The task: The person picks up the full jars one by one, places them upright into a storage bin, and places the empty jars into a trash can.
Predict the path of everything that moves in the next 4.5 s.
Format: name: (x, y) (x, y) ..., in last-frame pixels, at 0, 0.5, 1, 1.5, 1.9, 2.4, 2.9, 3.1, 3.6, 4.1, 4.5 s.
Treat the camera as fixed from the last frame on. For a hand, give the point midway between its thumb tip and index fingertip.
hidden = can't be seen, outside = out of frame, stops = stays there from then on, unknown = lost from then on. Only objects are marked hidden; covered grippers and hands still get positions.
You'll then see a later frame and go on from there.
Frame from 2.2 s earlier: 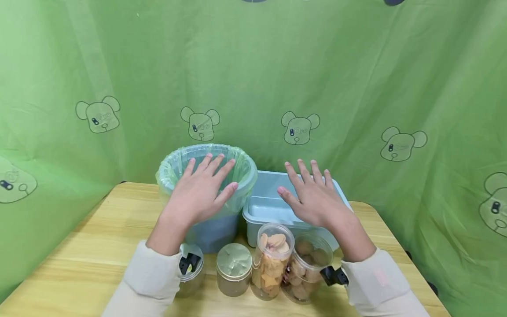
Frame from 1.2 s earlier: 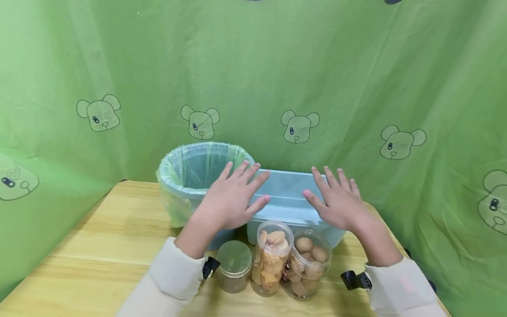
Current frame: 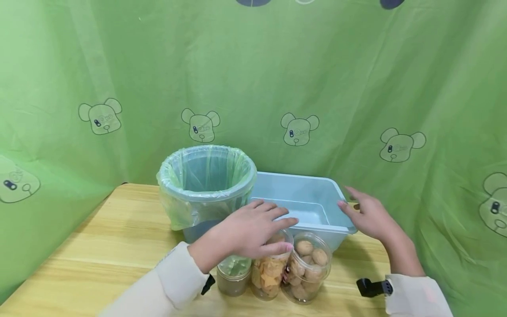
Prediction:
tall clear jar of orange crackers: (270, 267) (270, 267) (270, 267) (270, 272) (271, 273) (272, 269) (271, 264) (271, 262) (276, 247) (281, 215) (284, 193)
left hand: (307, 232) (305, 243) (303, 248) (300, 247) (299, 248) (299, 248) (298, 246) (298, 243) (306, 226) (314, 194) (319, 173)
right hand: (353, 193) (359, 201) stops

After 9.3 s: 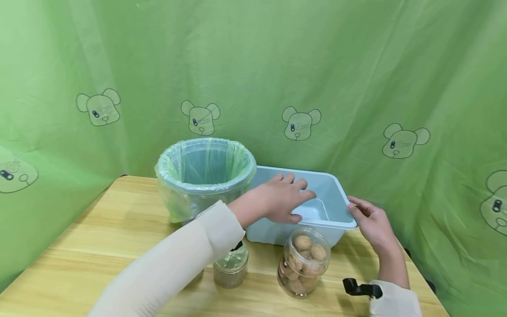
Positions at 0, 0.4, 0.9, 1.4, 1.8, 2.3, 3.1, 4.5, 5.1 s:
wide clear jar of round cookies: (303, 262) (303, 262) (303, 262) (303, 262) (303, 268) (303, 269) (309, 266) (332, 231) (332, 207)
left hand: (320, 207) (318, 224) (330, 251) (334, 258) (337, 259) (335, 258) (340, 254) (368, 212) (371, 189)

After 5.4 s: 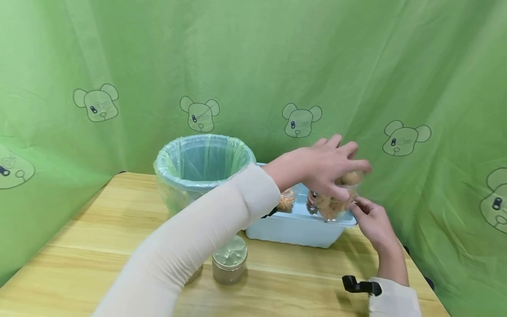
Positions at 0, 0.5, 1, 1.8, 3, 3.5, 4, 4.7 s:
wide clear jar of round cookies: (333, 198) (334, 195) (325, 200) (326, 207) (323, 207) (322, 207) (318, 205) (318, 205)
left hand: (370, 181) (370, 181) (357, 187) (351, 207) (347, 208) (347, 208) (347, 202) (339, 183)

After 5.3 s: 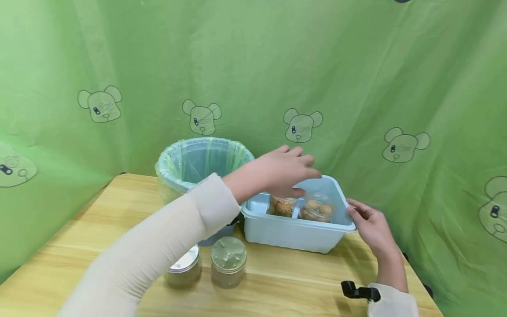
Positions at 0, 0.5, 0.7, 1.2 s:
left hand: (325, 186) (288, 174) (273, 170) (238, 158)

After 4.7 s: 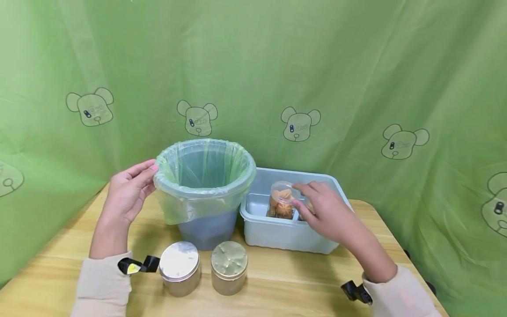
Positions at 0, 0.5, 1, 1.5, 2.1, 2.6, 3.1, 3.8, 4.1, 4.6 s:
empty jar with gold lid: (229, 268) (229, 268) (229, 268) (229, 268) (224, 271) (233, 277) (236, 274) (228, 262) (216, 251) (196, 220)
right hand: (304, 193) (269, 224) (242, 266) (233, 264) (228, 265) (239, 272) (244, 268) (234, 256) (220, 246) (200, 209)

